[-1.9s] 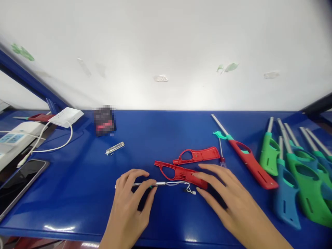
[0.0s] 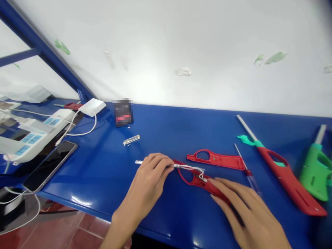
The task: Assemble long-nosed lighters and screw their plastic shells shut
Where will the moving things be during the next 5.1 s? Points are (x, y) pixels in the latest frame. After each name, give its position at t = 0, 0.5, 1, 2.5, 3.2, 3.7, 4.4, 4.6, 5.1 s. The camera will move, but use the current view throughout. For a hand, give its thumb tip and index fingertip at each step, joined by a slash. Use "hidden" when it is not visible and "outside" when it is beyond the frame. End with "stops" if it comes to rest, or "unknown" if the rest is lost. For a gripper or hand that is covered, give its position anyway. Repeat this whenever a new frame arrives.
metal nozzle tube with green collar and white wires: (170, 165) (172, 181) (169, 181) (168, 179) stops
red plastic lighter shell half: (201, 181) hidden hidden (204, 196) stops
left hand: (170, 166)/(175, 165) (167, 180)/(179, 177) (168, 180)/(178, 177) (166, 181)/(177, 180) (163, 182)/(175, 182) (160, 180)/(175, 177) (158, 178)/(177, 178) (160, 180)/(176, 179) (166, 183)/(179, 177)

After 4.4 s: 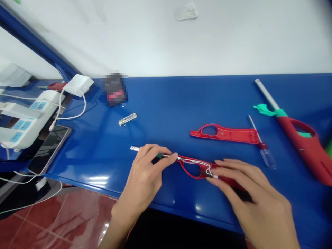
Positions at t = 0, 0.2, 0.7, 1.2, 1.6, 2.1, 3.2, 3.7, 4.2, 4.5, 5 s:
green plastic trigger: (264, 109) (264, 109) (264, 109) (264, 109) (264, 109) (264, 109) (264, 109) (264, 109) (257, 106) (215, 196) (190, 170)
left hand: (158, 157)/(179, 156) (160, 159)/(178, 157) (167, 161)/(181, 155) (194, 171)/(204, 172) (196, 175)/(205, 173) (184, 166)/(199, 164) (154, 145)/(158, 137) (160, 155)/(164, 145) (152, 164)/(164, 160) (198, 191)/(219, 190) (187, 171)/(198, 169)
right hand: (216, 178)/(214, 173) (216, 178)/(213, 174) (219, 177)/(214, 175) (217, 176)/(215, 176) (217, 174)/(214, 175) (226, 176)/(222, 173) (216, 179)/(212, 172) (268, 152)/(253, 144) (250, 109)/(254, 112) (220, 180)/(204, 194) (211, 180)/(211, 174)

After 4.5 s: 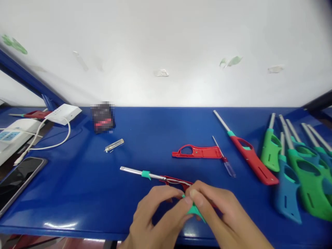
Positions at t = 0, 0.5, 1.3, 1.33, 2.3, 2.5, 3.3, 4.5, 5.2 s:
metal nozzle tube with green collar and white wires: (156, 176) (156, 176) (155, 174) (155, 175) (161, 176) (161, 177) (160, 176) (161, 179) (163, 177)
red plastic lighter shell half: (187, 185) (192, 190) (188, 188) (188, 188) (195, 186) (195, 186) (195, 186) (195, 185) (195, 189)
green plastic trigger: (193, 208) (174, 189) (173, 183) (173, 183) (183, 188) (183, 187) (184, 189) (187, 188) (188, 186)
left hand: (181, 207)/(194, 200) (172, 190)/(180, 186) (172, 187)/(177, 184) (172, 187)/(177, 184) (180, 184)/(181, 186) (182, 182)/(183, 184) (186, 183)/(185, 184) (186, 195)/(186, 189) (172, 185)/(179, 178)
right hand: (192, 191)/(185, 208) (191, 196)/(192, 191) (192, 190)/(190, 191) (193, 190)/(190, 191) (201, 193)/(199, 195) (199, 193)/(197, 196) (197, 195)/(196, 201) (204, 198)/(202, 199) (206, 196)/(203, 198)

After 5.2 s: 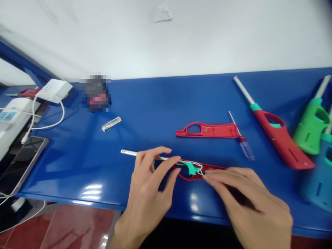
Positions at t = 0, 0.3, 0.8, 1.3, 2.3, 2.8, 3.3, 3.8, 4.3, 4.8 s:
red plastic lighter shell half: (200, 171) (201, 171) (202, 171) (201, 170) (200, 173) (200, 171) (202, 174) (203, 174) (204, 175) (206, 175)
left hand: (173, 166)/(182, 159) (175, 160)/(184, 158) (173, 159)/(181, 158) (172, 159)/(181, 157) (172, 159)/(182, 158) (174, 160)/(183, 161) (189, 174)/(193, 171) (191, 181)/(190, 174) (190, 180)/(195, 184) (190, 179)/(195, 183)
right hand: (213, 178)/(210, 181) (213, 176)/(210, 178) (198, 173)/(199, 160) (195, 168)/(193, 161) (197, 170)/(195, 162) (199, 176)/(199, 165) (216, 181)/(209, 181) (217, 186)/(215, 169) (216, 183)/(212, 169) (217, 183)/(213, 168)

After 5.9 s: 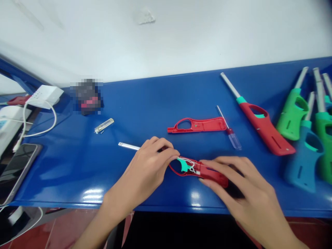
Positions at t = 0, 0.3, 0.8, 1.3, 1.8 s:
left hand: (173, 154)/(179, 157) (169, 155)/(176, 157) (170, 153)/(176, 157) (166, 158)/(177, 158) (164, 161)/(174, 161)
right hand: (207, 178)/(205, 162) (206, 172)/(202, 161) (193, 162)/(188, 162) (195, 163)/(189, 165) (194, 163)/(188, 164)

